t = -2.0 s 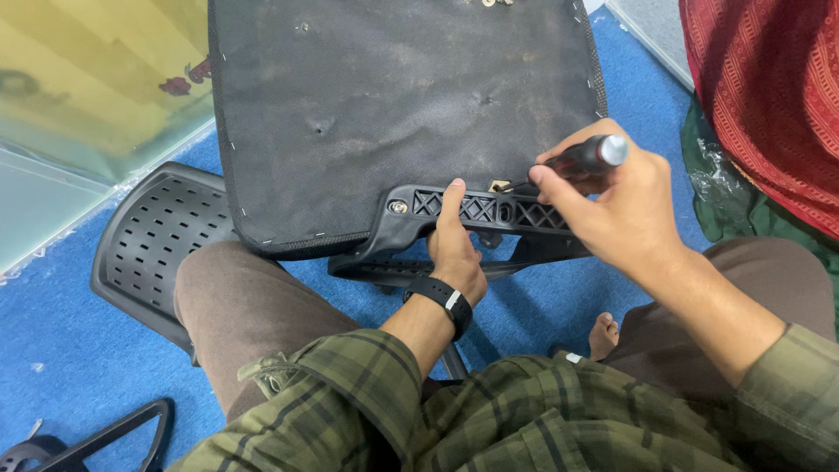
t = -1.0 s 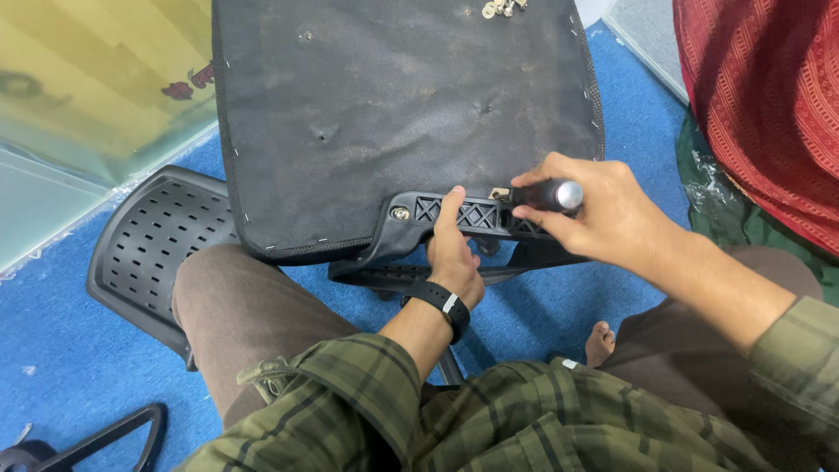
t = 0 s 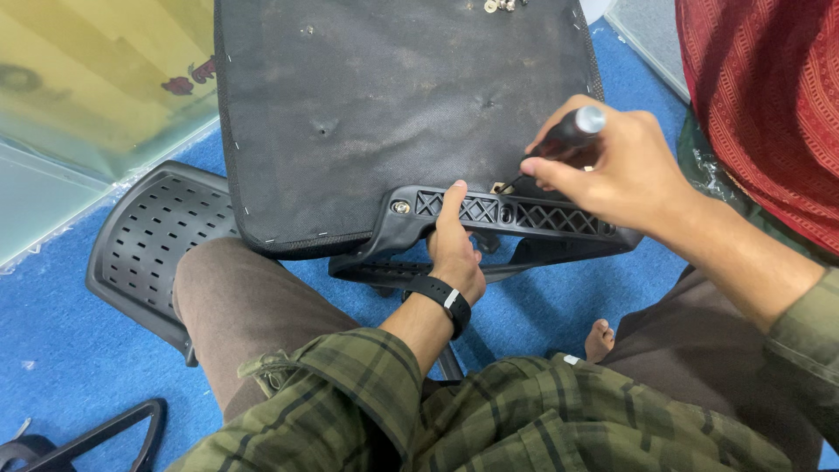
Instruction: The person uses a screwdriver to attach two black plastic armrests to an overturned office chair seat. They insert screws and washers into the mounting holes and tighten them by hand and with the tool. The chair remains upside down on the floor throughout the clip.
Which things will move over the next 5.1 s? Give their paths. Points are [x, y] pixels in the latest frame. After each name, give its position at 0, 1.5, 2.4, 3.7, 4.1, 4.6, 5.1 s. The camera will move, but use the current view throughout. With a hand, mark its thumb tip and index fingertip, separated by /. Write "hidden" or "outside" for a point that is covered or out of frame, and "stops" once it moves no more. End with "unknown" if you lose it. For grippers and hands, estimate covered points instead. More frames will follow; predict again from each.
black and red screwdriver: [560, 142] [555, 127] [527, 135] [521, 108] [577, 79] [545, 110] [564, 153]
overturned black chair seat: [406, 96] [406, 96] [406, 96] [406, 96] [423, 84] [426, 76] [419, 76]
right hand: [528, 165]/[540, 147] [531, 161]/[542, 147] [505, 170]/[525, 150] [502, 142]/[522, 128] [551, 93]/[566, 86] [514, 140]/[531, 131] [530, 174]/[542, 161]

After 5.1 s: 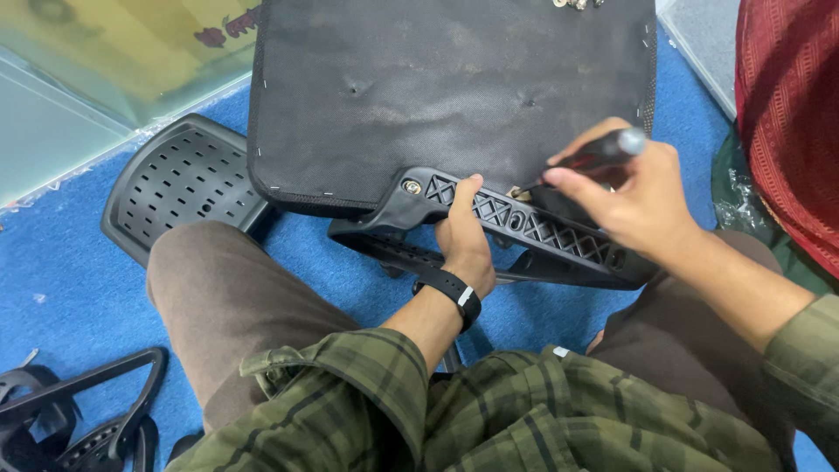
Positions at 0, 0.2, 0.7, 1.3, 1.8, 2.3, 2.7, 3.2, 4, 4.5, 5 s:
black and red screwdriver: [590, 159] [597, 165] [609, 161] [619, 137] [585, 167] [554, 208] [597, 172] [607, 154] [570, 173] [572, 192] [574, 153]
black plastic armrest: [499, 214] [497, 215] [496, 214] [491, 214] [485, 219] stops
overturned black chair seat: [452, 63] [457, 65] [457, 65] [457, 65] [502, 61] [495, 63] stops
right hand: [552, 176]/[566, 164] [568, 180]/[580, 164] [568, 173]/[584, 157] [585, 152]/[599, 142] [547, 179]/[561, 166] [526, 210]/[540, 189] [557, 180]/[571, 173] [568, 162]/[588, 164] [538, 185]/[553, 175] [540, 201]/[551, 183] [544, 172]/[560, 166]

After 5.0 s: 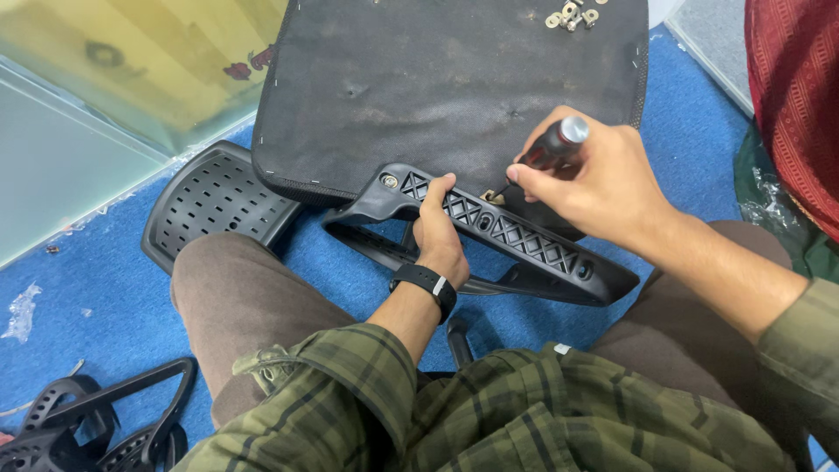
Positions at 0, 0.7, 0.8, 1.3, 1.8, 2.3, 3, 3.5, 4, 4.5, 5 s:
black and red screwdriver: [544, 151] [523, 199] [536, 181] [550, 133] [549, 154] [544, 203] [556, 186] [576, 158] [512, 146] [525, 202] [553, 183]
right hand: [516, 171]/[532, 164] [498, 210]/[509, 186] [509, 197]/[524, 175] [520, 157]/[535, 147] [520, 181]/[528, 165] [520, 217]/[524, 188] [524, 200]/[534, 177] [538, 174]/[552, 162] [493, 172]/[514, 153] [505, 214]/[518, 186] [522, 195]/[536, 174]

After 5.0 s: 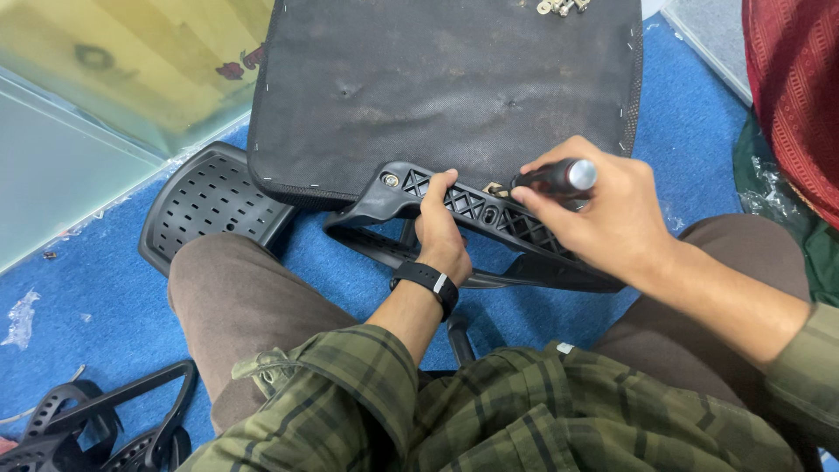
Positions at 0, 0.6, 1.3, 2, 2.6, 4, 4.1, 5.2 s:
black and red screwdriver: [549, 180] [548, 115] [535, 88] [536, 141] [540, 131] [547, 126] [554, 123] [528, 153]
black plastic armrest: [473, 208] [470, 207] [471, 208] [470, 207] [469, 209] [466, 207] [464, 207] [444, 206]
left hand: [451, 172]/[458, 193] [449, 169]/[456, 191] [449, 169]/[455, 191] [448, 169]/[457, 190] [448, 169]/[458, 187] [445, 170]/[453, 189] [443, 169]/[452, 186] [427, 166]/[435, 176]
right hand: [519, 192]/[531, 171] [524, 142]/[537, 135] [515, 117]/[524, 109] [506, 169]/[523, 152] [508, 160]/[537, 140] [526, 154]/[537, 125] [530, 151]/[542, 122] [504, 176]/[519, 146]

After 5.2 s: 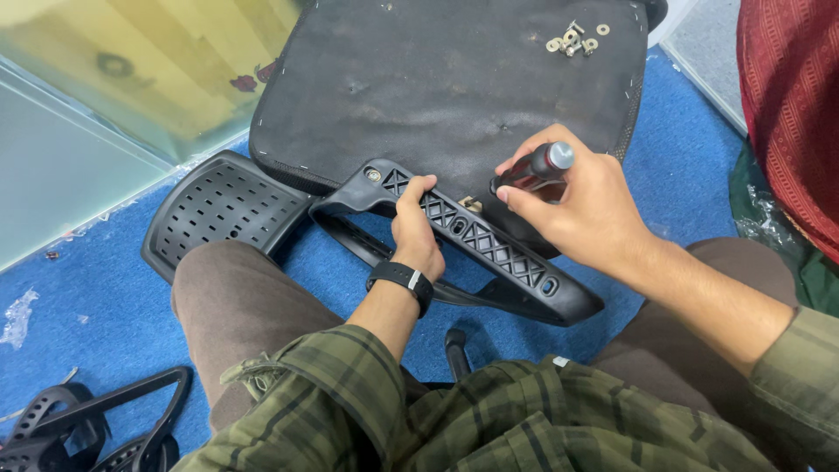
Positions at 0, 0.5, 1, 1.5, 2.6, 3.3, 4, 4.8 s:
black and red screwdriver: [528, 170] [509, 189] [518, 180] [520, 170] [452, 110] [528, 133] [527, 136] [505, 141]
black plastic armrest: [447, 219] [438, 223] [434, 223] [417, 218] [422, 217] [417, 196] [417, 192] [393, 186]
overturned black chair seat: [455, 84] [471, 91] [476, 91] [482, 88] [483, 76] [483, 76] [488, 67] [490, 66]
long silver screw: hidden hidden hidden hidden [414, 138] [481, 130] [484, 126] [464, 138]
left hand: [432, 179]/[440, 189] [421, 176]/[427, 188] [417, 174]/[423, 184] [404, 161]/[407, 173] [374, 141]/[392, 147] [427, 205]/[434, 201] [430, 202]/[437, 204] [407, 173]/[408, 199]
right hand: [505, 191]/[520, 163] [487, 211]/[494, 180] [493, 195]/[512, 172] [494, 186]/[511, 163] [429, 134]/[432, 128] [489, 123]/[493, 129] [486, 118]/[491, 127] [461, 143]/[471, 133]

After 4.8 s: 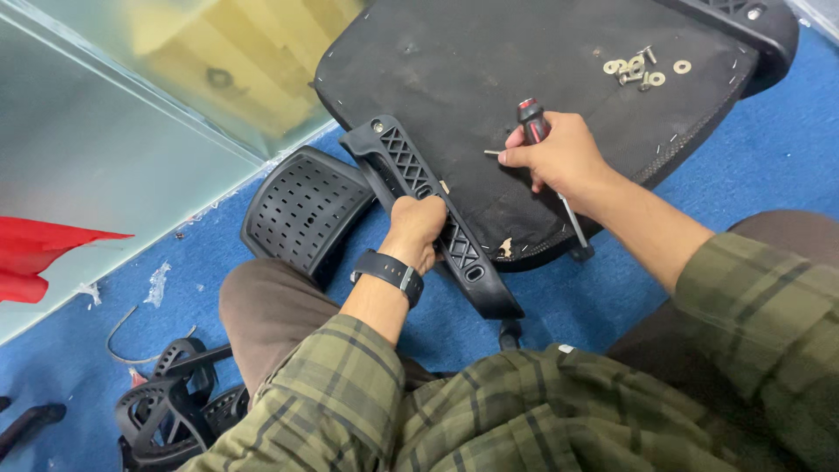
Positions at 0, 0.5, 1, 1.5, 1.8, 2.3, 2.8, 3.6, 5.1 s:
black and red screwdriver: [544, 155] [552, 130] [563, 219] [557, 247] [564, 186] [569, 185] [560, 224] [559, 196] [555, 211]
black plastic armrest: [429, 197] [427, 215] [437, 210] stops
overturned black chair seat: [527, 81] [511, 99] [509, 103] [496, 100] stops
long silver screw: [493, 153] [478, 181] stops
left hand: [446, 184]/[448, 209] [434, 193]/[406, 176] [490, 227]/[487, 231] [497, 225]/[493, 232] stops
right hand: [498, 155]/[510, 146] [515, 112]/[525, 113] [552, 232]/[563, 197] [545, 257]/[559, 224] [549, 187]/[576, 159] [566, 189]/[570, 161] [548, 241]/[553, 204] [554, 208]/[554, 181] [559, 234]/[557, 202]

